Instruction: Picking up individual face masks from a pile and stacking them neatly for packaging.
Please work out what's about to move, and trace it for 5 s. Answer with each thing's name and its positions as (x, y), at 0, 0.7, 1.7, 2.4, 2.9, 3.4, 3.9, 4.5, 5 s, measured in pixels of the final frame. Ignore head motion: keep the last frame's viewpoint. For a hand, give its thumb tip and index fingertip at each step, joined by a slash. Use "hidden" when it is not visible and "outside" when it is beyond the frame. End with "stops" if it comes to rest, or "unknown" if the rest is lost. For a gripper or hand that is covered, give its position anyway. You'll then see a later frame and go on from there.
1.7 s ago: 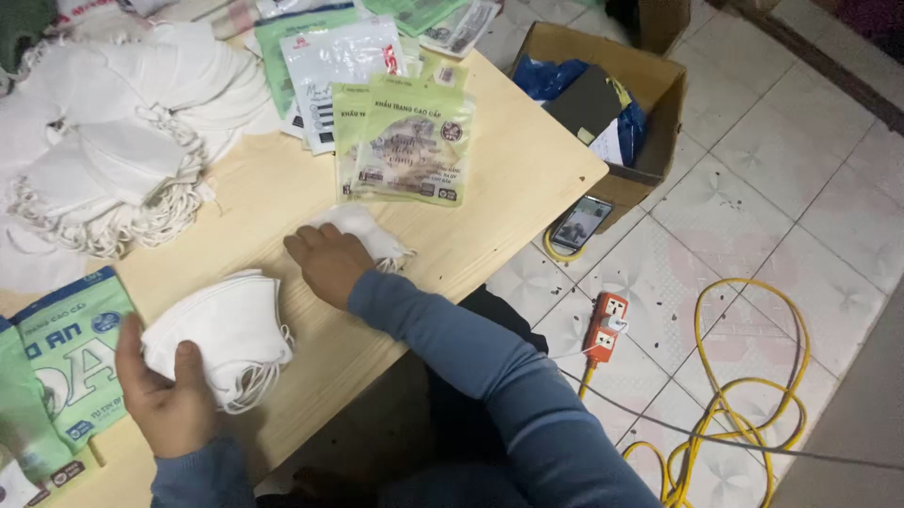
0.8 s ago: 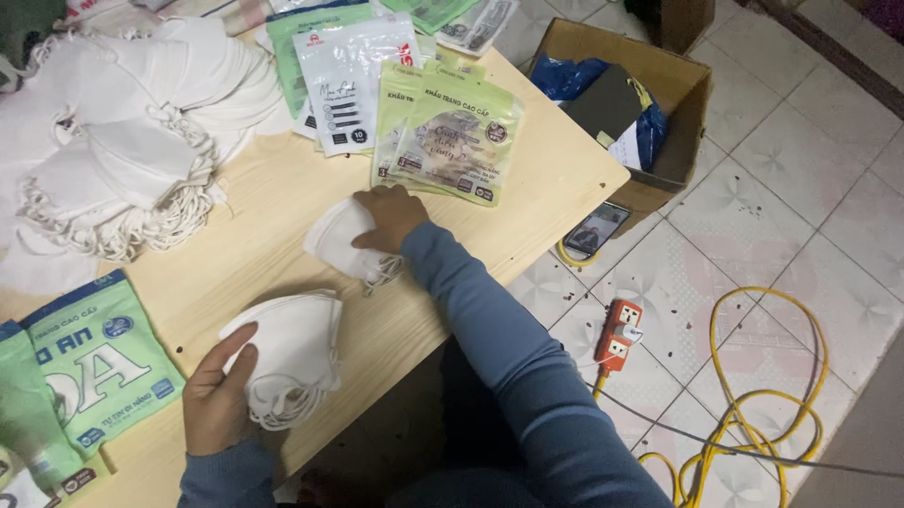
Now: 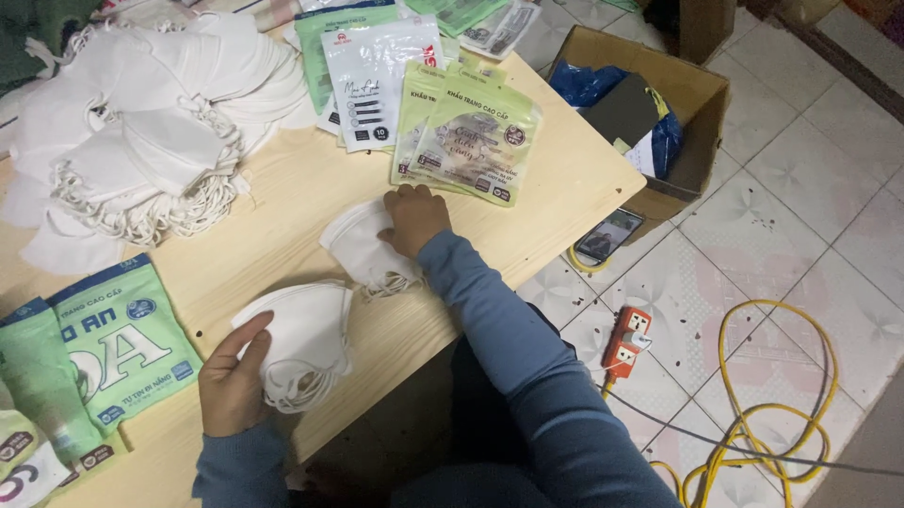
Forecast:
thick stack of white face masks: (299, 336) (290, 343) (312, 328) (315, 326) (301, 322) (313, 329) (309, 320) (303, 329) (305, 329)
white face mask: (364, 240) (318, 279) (310, 319) (310, 320) (298, 313) hidden hidden hidden hidden
white face mask: hidden hidden (369, 242) (369, 242) (365, 244) (315, 306) (309, 315) (303, 322) (305, 322)
left hand: (266, 335)/(264, 316) (228, 323)/(255, 315) (265, 324)/(271, 314) (271, 318)/(270, 309) (247, 326)/(257, 310) (252, 321)/(268, 306) (250, 325)/(264, 314) stops
right hand: (380, 235)/(394, 207) (335, 248)/(337, 240) (386, 219)/(384, 192) (391, 237)/(391, 213) (382, 217)/(380, 211) (333, 261)/(331, 250) (326, 251)/(331, 245) (376, 241)/(375, 208) (380, 240)/(380, 212)

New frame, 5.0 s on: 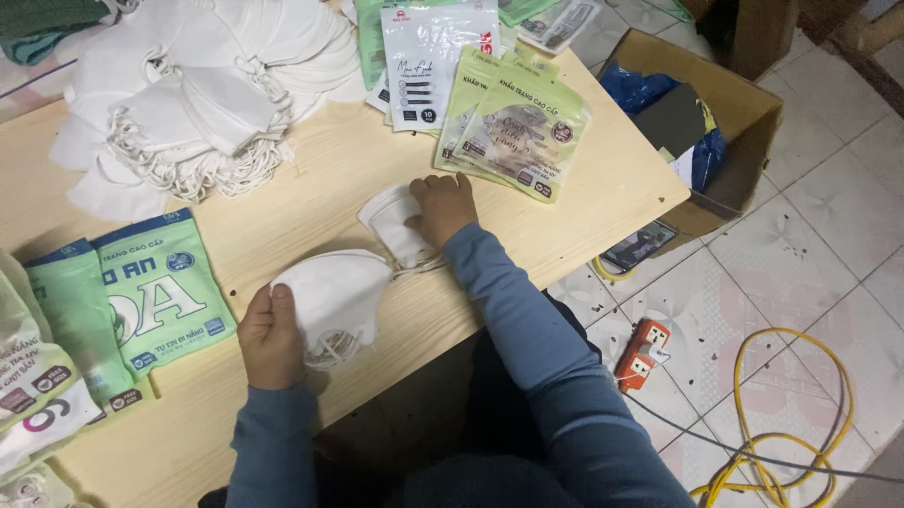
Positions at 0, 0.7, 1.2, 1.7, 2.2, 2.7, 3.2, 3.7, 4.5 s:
white face mask: (397, 222) (397, 220) (374, 247) (338, 293) (343, 294) (347, 297) hidden hidden hidden
white face mask: hidden hidden hidden (408, 217) (408, 217) (403, 222) (396, 241) (350, 297) (328, 292)
white face mask: hidden hidden hidden hidden hidden hidden hidden (401, 206) (387, 222)
left hand: (278, 289)/(289, 277) (281, 286)/(297, 274) (274, 288)/(287, 279) (287, 282)/(307, 277) (290, 284)/(300, 270) (304, 296)/(276, 260) (317, 288)/(320, 276) (309, 286)/(317, 276) (277, 290)/(289, 267)
right hand: (411, 221)/(414, 193) (413, 220)/(416, 199) (370, 231)/(367, 210) (335, 284)/(334, 258) (393, 222)/(390, 181) (413, 226)/(413, 190) (395, 218)/(395, 205) (385, 230)/(377, 214) (385, 218)/(385, 194)

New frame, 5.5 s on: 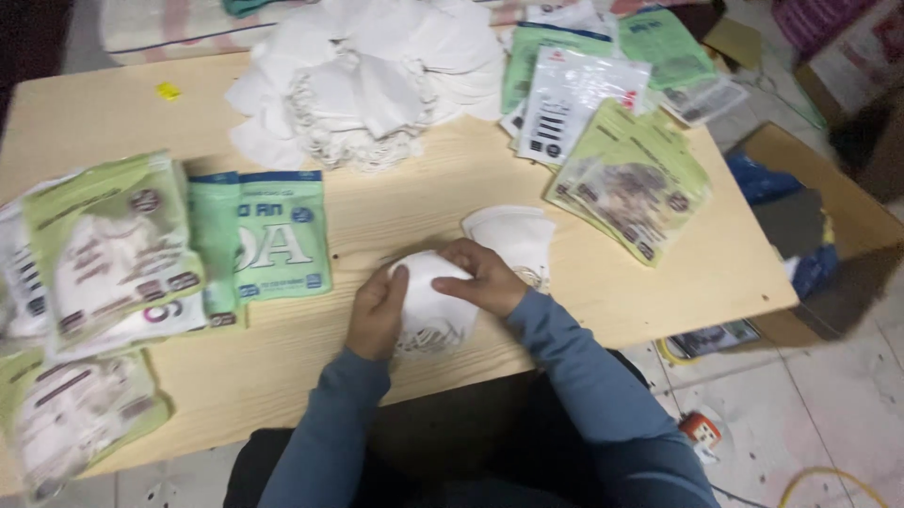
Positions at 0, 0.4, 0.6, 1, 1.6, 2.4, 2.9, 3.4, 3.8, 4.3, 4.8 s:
white face mask: (511, 234) (511, 234) (508, 235) (522, 228) (429, 282) (427, 290) (421, 291) hidden hidden hidden hidden
white face mask: hidden hidden hidden hidden (514, 235) (503, 239) (497, 239) (441, 287) (441, 290) (435, 287) (437, 295)
right hand: (436, 283)/(438, 255) (506, 246)/(516, 213) (504, 245)/(518, 210) (504, 222)/(514, 205) (436, 277)/(438, 252) (510, 245)/(523, 214) (497, 234)/(509, 208) (438, 284)/(458, 273) (454, 266)/(467, 265) (453, 257)/(456, 259) (448, 265)/(445, 257)

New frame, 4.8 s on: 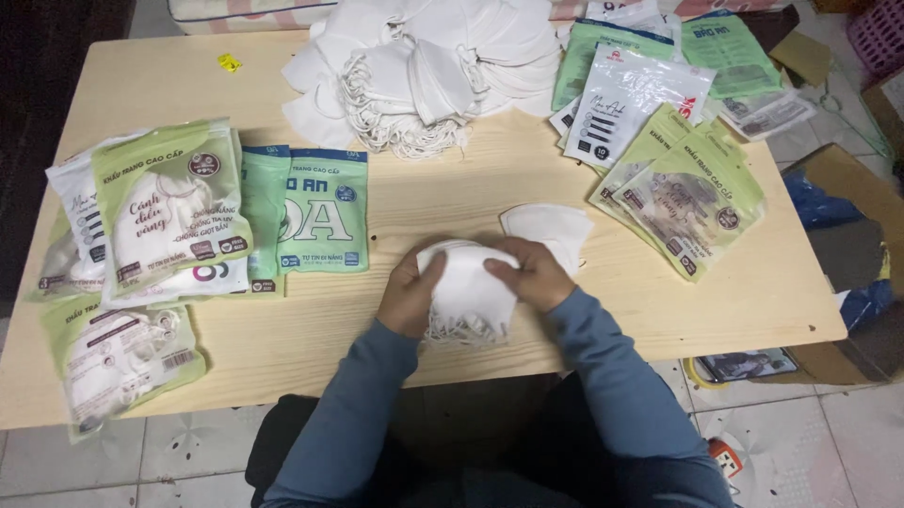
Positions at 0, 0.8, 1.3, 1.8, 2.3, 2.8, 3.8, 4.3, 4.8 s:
thick stack of white face masks: (469, 291) (494, 286) (535, 294) (527, 288) (508, 287) (514, 284) (443, 294) (463, 276) (521, 228)
thin stack of white face masks: hidden hidden hidden hidden hidden hidden (427, 256) (385, 240) (438, 264)
white face mask: (549, 229) (530, 231) (489, 256) (477, 257) (472, 269) hidden hidden hidden hidden
white face mask: hidden hidden (567, 223) (523, 226) (527, 213) (456, 272) hidden hidden hidden
left hand: (443, 250)/(445, 235) (441, 273)/(459, 265) (442, 243)/(459, 249) (426, 251)/(428, 229) (423, 254)/(430, 247) (412, 250)/(428, 253) (372, 232)/(397, 236) (317, 231)/(339, 221) (405, 238)/(411, 235)
right hand: (483, 257)/(481, 248) (542, 238)/(551, 216) (498, 253)/(499, 211) (540, 243)/(550, 217) (545, 221)/(547, 212) (477, 277)/(471, 257) (471, 271)/(469, 257) (429, 334)/(419, 316) (510, 260)/(497, 226)

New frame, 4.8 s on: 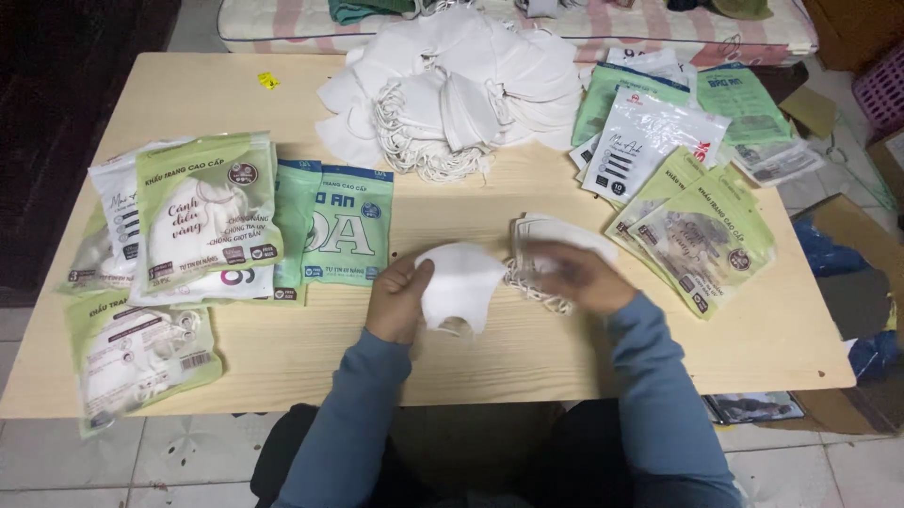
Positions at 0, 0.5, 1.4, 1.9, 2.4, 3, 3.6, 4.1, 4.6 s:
thin stack of white face masks: (460, 284) (467, 292) (463, 292) (479, 310) (472, 298) (462, 295) (482, 307) (478, 301) (478, 300)
white face mask: hidden (554, 243) (521, 298) (486, 309) (475, 294) hidden hidden hidden hidden
white face mask: hidden hidden hidden (567, 248) (550, 244) (507, 301) (487, 304) (483, 298) (482, 297)
left hand: (431, 256)/(436, 254) (441, 266)/(449, 263) (441, 266)/(458, 258) (463, 276)/(478, 283) (450, 267)/(464, 266) (444, 263)/(457, 252) (459, 274)/(472, 273) (453, 266)/(465, 258) (451, 265)/(463, 255)
right hand: (531, 285)/(521, 251) (544, 254)/(570, 220) (536, 261)/(538, 251) (492, 278)/(493, 271) (555, 254)/(572, 224) (516, 281)/(517, 269) (494, 273)/(498, 263) (559, 254)/(576, 224) (566, 253)/(580, 222)

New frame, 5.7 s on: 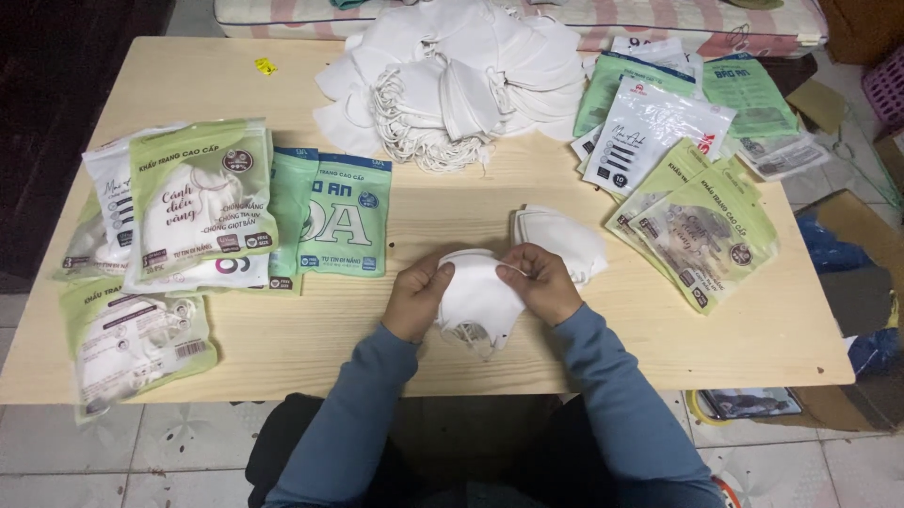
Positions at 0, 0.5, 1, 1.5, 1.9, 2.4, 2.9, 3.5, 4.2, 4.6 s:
thin stack of white face masks: (477, 296) (476, 293) (466, 289) (473, 290) (471, 290) (474, 293) (460, 289) (472, 291) (470, 290) (461, 284)
white face mask: (564, 237) (551, 237) (553, 245) (479, 285) (474, 286) (476, 287) hidden hidden hidden hidden
white face mask: hidden hidden hidden (553, 237) (553, 237) (550, 237) (505, 273) (476, 288) (475, 287) (466, 281)
left hand: (453, 263)/(462, 249) (450, 260)/(461, 253) (438, 258)/(447, 248) (449, 254)/(457, 241) (446, 255)/(450, 240) (445, 271)/(463, 261) (449, 265)/(455, 259) (445, 261)/(451, 261) (440, 261)/(453, 265) (434, 257)/(443, 255)
right hand: (499, 266)/(504, 261) (552, 243)/(574, 212) (563, 238)/(578, 225) (475, 278)/(490, 266) (552, 238)/(564, 218) (553, 246)/(579, 217) (514, 262)/(526, 248) (558, 252)/(576, 223) (563, 254)/(577, 244) (558, 246)/(571, 230)

